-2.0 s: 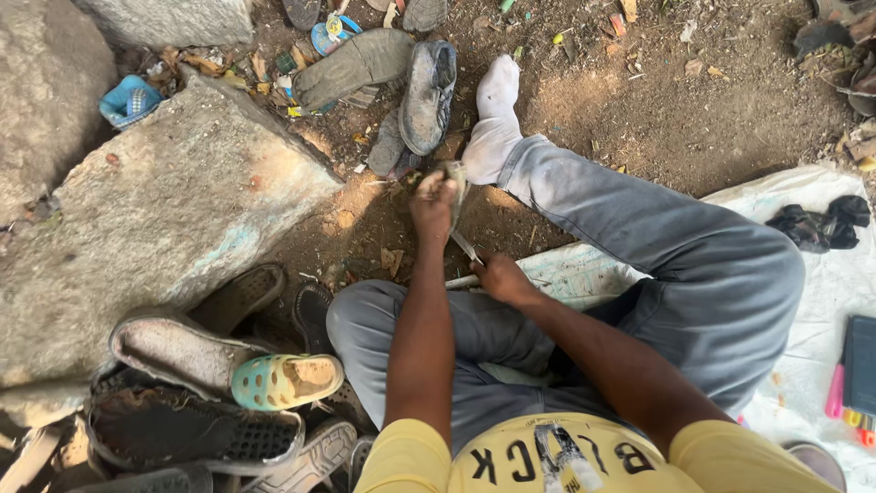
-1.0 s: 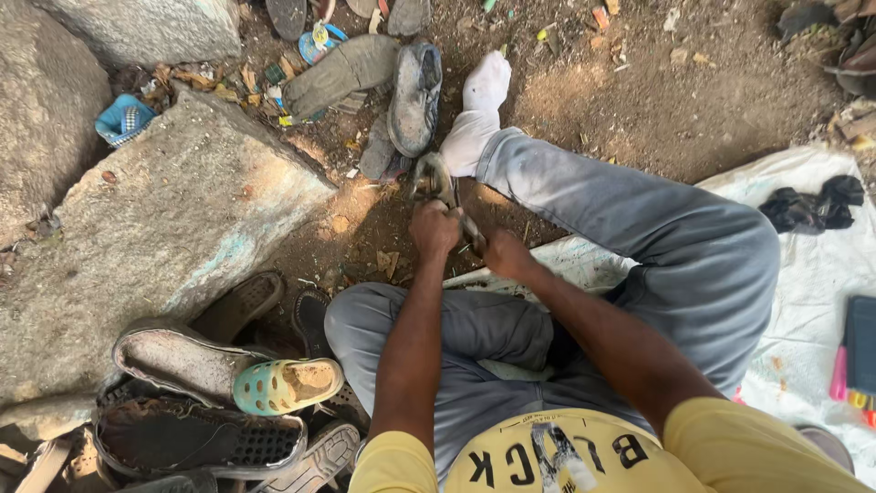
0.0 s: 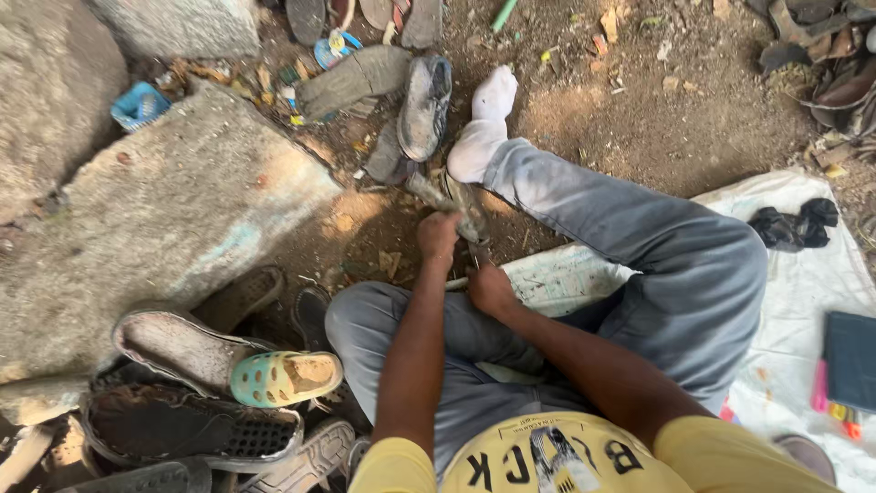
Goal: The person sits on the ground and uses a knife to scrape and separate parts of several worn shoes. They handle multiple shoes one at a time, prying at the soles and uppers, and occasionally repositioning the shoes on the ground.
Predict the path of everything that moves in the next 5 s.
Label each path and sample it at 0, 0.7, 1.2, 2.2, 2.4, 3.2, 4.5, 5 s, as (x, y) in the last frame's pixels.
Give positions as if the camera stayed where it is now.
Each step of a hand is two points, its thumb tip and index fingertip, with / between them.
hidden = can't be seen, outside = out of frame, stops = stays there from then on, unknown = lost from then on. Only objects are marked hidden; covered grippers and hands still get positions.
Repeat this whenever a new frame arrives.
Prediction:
knife: (478, 257) (477, 250) (476, 243) (482, 255) (485, 251) (495, 239) (470, 238) (475, 217)
olive-brown worn shoe (sole part): (463, 208) (448, 193) (455, 204) stops
olive-brown shoe upper: (430, 194) (413, 200) (420, 212) (420, 220) (419, 222) (343, 248) (401, 198) (354, 231)
left hand: (458, 210)/(458, 221) (435, 220)/(426, 219) (439, 236)/(427, 236) (431, 236)/(420, 240) (429, 239)/(419, 243) (370, 247)/(363, 248) (387, 214)/(392, 206) (357, 219)/(357, 206)
right hand: (468, 274)/(471, 263) (459, 222)/(455, 198) (492, 257)/(480, 235) (495, 271)/(489, 255) (486, 256)/(472, 238) (496, 252)/(493, 233) (490, 256)/(486, 247) (475, 239)/(480, 224)

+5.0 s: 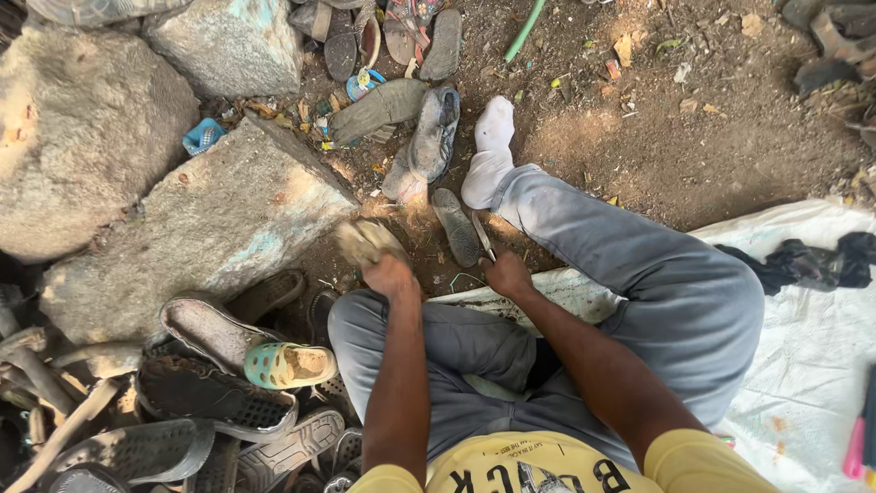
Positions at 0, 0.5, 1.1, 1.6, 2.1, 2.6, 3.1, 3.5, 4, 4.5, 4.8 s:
knife: (485, 241) (501, 255) (488, 239) (490, 245) (485, 233) (509, 223) (508, 230) (475, 243) (465, 247) (467, 252) (469, 254)
olive-brown worn shoe (sole part): (456, 227) (459, 220) (264, 303) hidden hidden hidden hidden hidden hidden hidden hidden
grey-blue worn sneaker with dark sole: (434, 133) (434, 133) (434, 133) (434, 133) (428, 156) (419, 196) (437, 250) (444, 232) (439, 223) stops
left hand: (373, 234)/(375, 223) (505, 188)/(472, 181) (296, 299)/(282, 295) (428, 189)/(422, 188) (446, 198)/(442, 198) (455, 220)/(452, 221) (437, 252)/(431, 244) (445, 242)/(444, 241) (445, 247)/(449, 242) (448, 254)/(448, 248) (446, 255)/(447, 252)
right hand: (482, 261)/(490, 248) (496, 259)/(502, 238) (491, 260)/(496, 249) (492, 268)/(499, 248) (485, 254)/(495, 229) (503, 245)/(508, 224) (504, 258)/(514, 236) (481, 273)/(488, 250) (476, 264)/(481, 250) (463, 261)/(467, 259) (488, 281)/(486, 252)

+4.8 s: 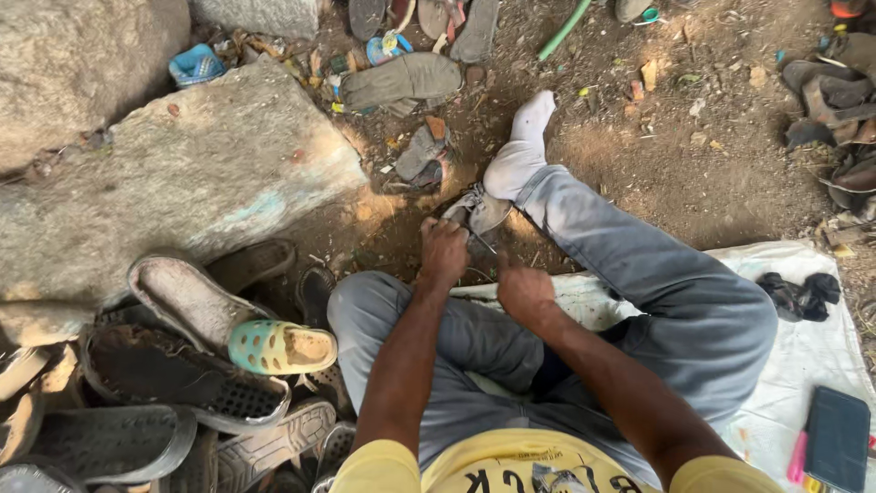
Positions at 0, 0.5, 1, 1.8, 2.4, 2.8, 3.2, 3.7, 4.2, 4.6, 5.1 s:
knife: (489, 248) hidden hidden (479, 250) (477, 278) (504, 285) (510, 291) (509, 282) (508, 274) (530, 260) (519, 213)
grey-blue worn sneaker with dark sole: (471, 216) (472, 218) (475, 213) (483, 211) (491, 219) (512, 229) (520, 234) (525, 233) (548, 232) (525, 209) (469, 187)
left hand: (461, 246)/(462, 243) (461, 243)/(462, 240) (465, 237)/(463, 234) (474, 234)/(470, 229) (483, 231)/(482, 230) (510, 242)/(513, 238) (523, 248)/(525, 242) (527, 243)/(527, 237) (515, 248)/(517, 245) (517, 244)/(520, 239) (502, 197)/(498, 194)
right hand: (508, 278)/(506, 247) (491, 261)/(488, 249) (489, 258)/(487, 240) (477, 255)/(475, 261) (474, 298)/(482, 291) (494, 304)/(508, 284) (506, 312)/(516, 303) (482, 298)/(493, 283) (501, 287)/(511, 274) (524, 274)/(532, 265) (518, 225)/(522, 218)

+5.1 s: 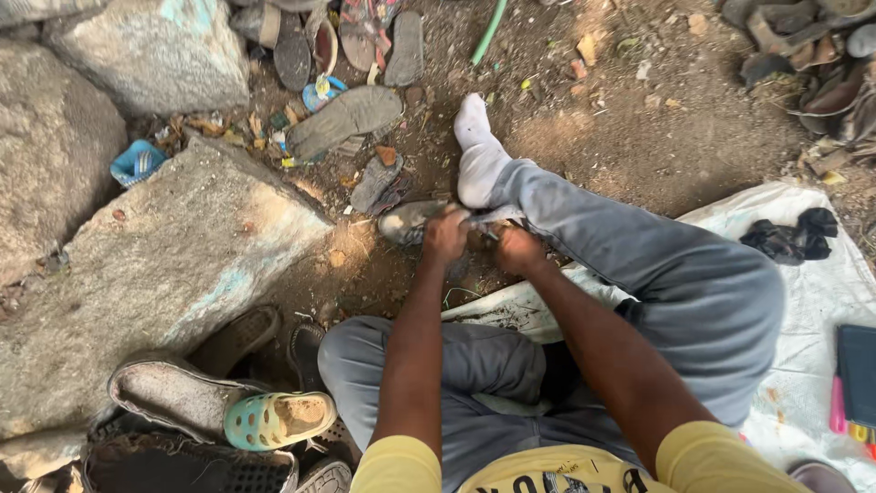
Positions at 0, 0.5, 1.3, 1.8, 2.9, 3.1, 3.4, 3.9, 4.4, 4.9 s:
knife: (490, 230) (481, 243) (458, 241) (461, 270) (474, 249) (472, 254) (469, 280) (466, 289) (489, 298) (479, 229)
grey-blue worn sneaker with dark sole: (427, 223) (423, 220) (425, 209) (432, 228) (458, 227) (453, 228) (450, 236) (455, 234) (472, 240) (458, 231)
grey-blue sneaker upper: hidden hidden (434, 182) (428, 207) (453, 186) (449, 192) (435, 193) (421, 202) (424, 228) (405, 220)
left hand: (468, 219)/(464, 217) (467, 214)/(462, 212) (444, 208)/(439, 212) (427, 212)/(426, 206) (459, 224)/(431, 215) (455, 224)/(429, 219) (453, 225)/(426, 220) (445, 217)/(435, 229) (440, 229)/(446, 254) (438, 227)/(421, 211)
right hand: (491, 243)/(495, 234) (484, 259)/(488, 253) (451, 253)/(464, 244) (460, 298)/(468, 260) (477, 261)/(480, 241) (478, 278)/(482, 276) (472, 292)/(476, 280) (468, 303)/(479, 278) (490, 327)/(500, 306) (491, 248)/(491, 226)

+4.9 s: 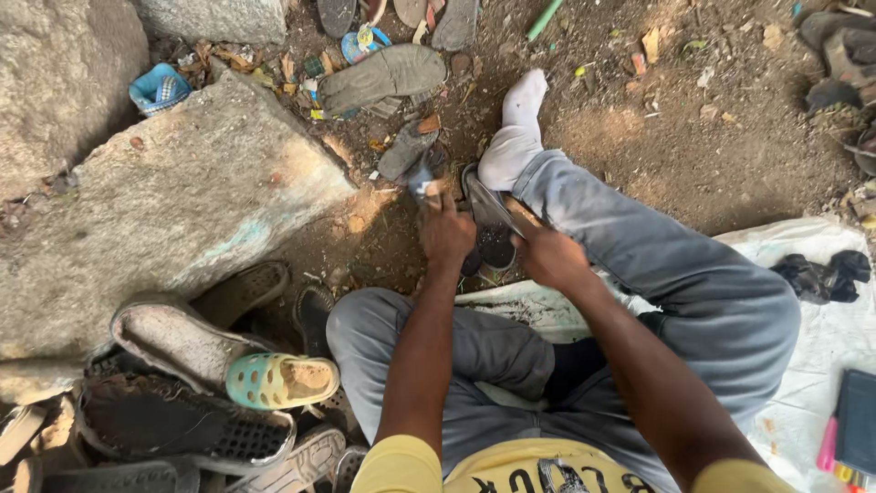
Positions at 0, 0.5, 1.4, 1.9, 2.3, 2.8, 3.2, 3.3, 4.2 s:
knife: (506, 219) (478, 208) (498, 254) (511, 282) (477, 273) (512, 269) (489, 275) (484, 267) (504, 244)
grey-blue sneaker upper: (433, 199) (431, 206) (437, 231) (421, 251) (410, 244) (389, 243) (389, 243) (389, 243) hidden
grey insole: hidden hidden hidden hidden hidden (474, 216) (471, 212) (453, 205) hidden
left hand: (461, 210)/(446, 190) (462, 213)/(453, 210) (457, 237)/(444, 224) (427, 242)/(417, 234) (414, 235)/(404, 230) (471, 223)/(455, 200) (457, 231)/(449, 235) (438, 239)/(433, 247) (805, 230)/(814, 178)
right hand: (517, 240)/(519, 218) (487, 235)/(484, 204) (506, 275)/(500, 253) (536, 310)/(526, 285) (493, 306)/(481, 273) (520, 286)/(527, 285) (500, 283)/(508, 277) (498, 287)/(501, 276) (515, 270)/(522, 255)

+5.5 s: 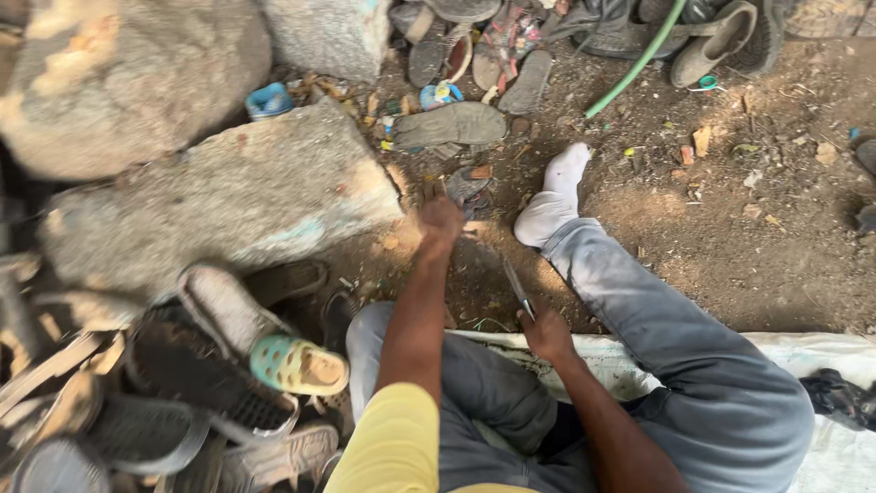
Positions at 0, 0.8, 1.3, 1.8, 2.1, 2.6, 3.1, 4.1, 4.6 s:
knife: (517, 288) (527, 284) (527, 289) (534, 288) (536, 275) (537, 275) (531, 269) (507, 286) (502, 277)
small grey and purple shoe: (464, 192) (480, 255) (479, 256) (488, 248) stops
left hand: (457, 194)/(440, 184) (479, 265)/(462, 235) (498, 260)/(488, 246) (515, 257)/(502, 249) (516, 258)/(504, 252) (516, 259)/(507, 253) (513, 257)/(504, 252) (498, 250)/(497, 245) (490, 244)/(492, 237)
right hand: (521, 310)/(529, 298) (527, 309)/(537, 294) (523, 312)/(536, 293) (535, 312)/(543, 303) (542, 299)/(547, 296) (546, 294)/(550, 284) (534, 282)/(541, 289) (507, 303)/(514, 302) (499, 295)/(506, 293)

